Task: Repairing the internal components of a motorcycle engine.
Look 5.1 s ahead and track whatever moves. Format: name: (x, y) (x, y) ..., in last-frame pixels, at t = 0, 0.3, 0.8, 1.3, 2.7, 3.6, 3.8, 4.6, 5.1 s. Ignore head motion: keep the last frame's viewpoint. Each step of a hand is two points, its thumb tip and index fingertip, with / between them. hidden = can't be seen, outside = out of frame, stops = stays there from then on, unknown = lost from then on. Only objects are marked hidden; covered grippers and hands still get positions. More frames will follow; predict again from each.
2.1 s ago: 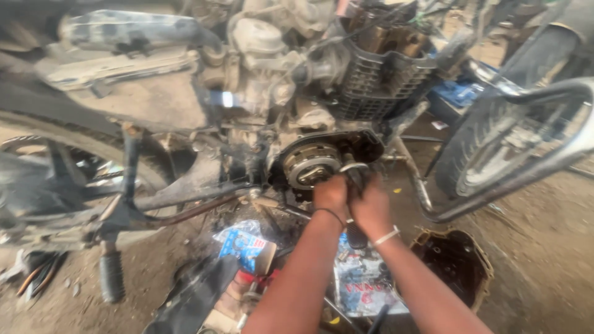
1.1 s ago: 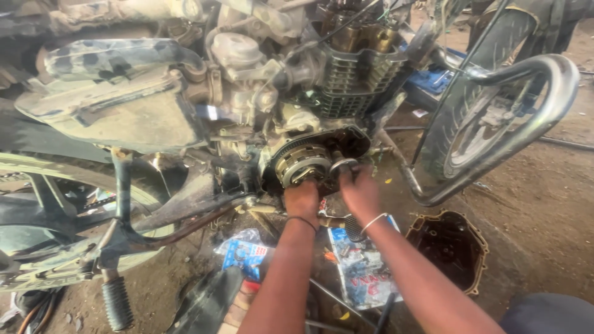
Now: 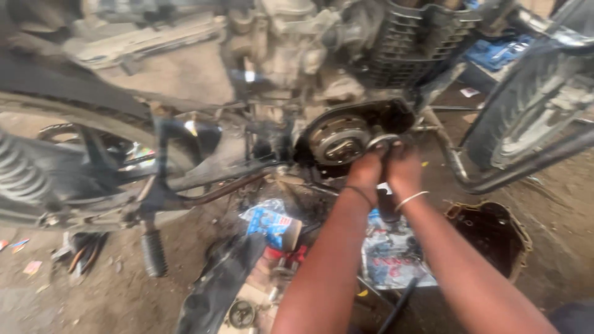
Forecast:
long metal T-handle socket wrench: hidden hidden hidden hidden hidden (500, 150) (526, 124) (458, 129) (535, 152)
left hand: (379, 147)/(386, 155) (382, 149)/(394, 153) (400, 141)/(391, 154) (298, 149)/(300, 162) (389, 156)/(396, 158) (405, 162)/(390, 163) (407, 163)/(395, 165) (405, 170)/(399, 166) (406, 164)/(399, 164)
right hand: (392, 147)/(395, 149) (388, 145)/(405, 139) (408, 147)/(402, 144) (398, 193)/(398, 186) (403, 284)/(399, 276) (442, 251)/(423, 249) (448, 208)/(430, 205) (421, 212)/(419, 207) (434, 206)/(416, 204)

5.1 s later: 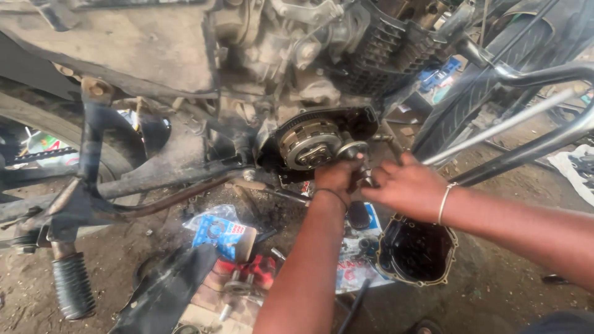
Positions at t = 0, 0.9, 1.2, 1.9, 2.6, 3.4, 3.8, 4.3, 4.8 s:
long metal T-handle socket wrench: (469, 143) (455, 125) (463, 147) (448, 141) (431, 165) (435, 172) (445, 135) (439, 120) (447, 140)
left hand: (363, 156)/(354, 156) (361, 158)/(355, 160) (360, 154)/(352, 154) (359, 156)/(355, 157) (358, 152)/(356, 154) (355, 145)/(353, 145) (351, 146)/(348, 147) (352, 150)/(352, 149) (353, 151)/(352, 149)
right hand: (390, 192)/(373, 191) (387, 193)/(368, 191) (384, 190)/(371, 184) (381, 181)/(364, 178) (364, 193)/(358, 174) (377, 209)/(354, 194) (390, 185)/(361, 181) (379, 189)/(371, 188) (379, 189)/(355, 184)

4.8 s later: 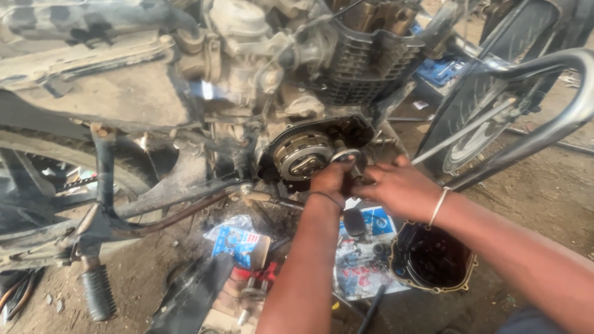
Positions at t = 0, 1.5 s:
long metal T-handle socket wrench: (444, 144) (415, 181)

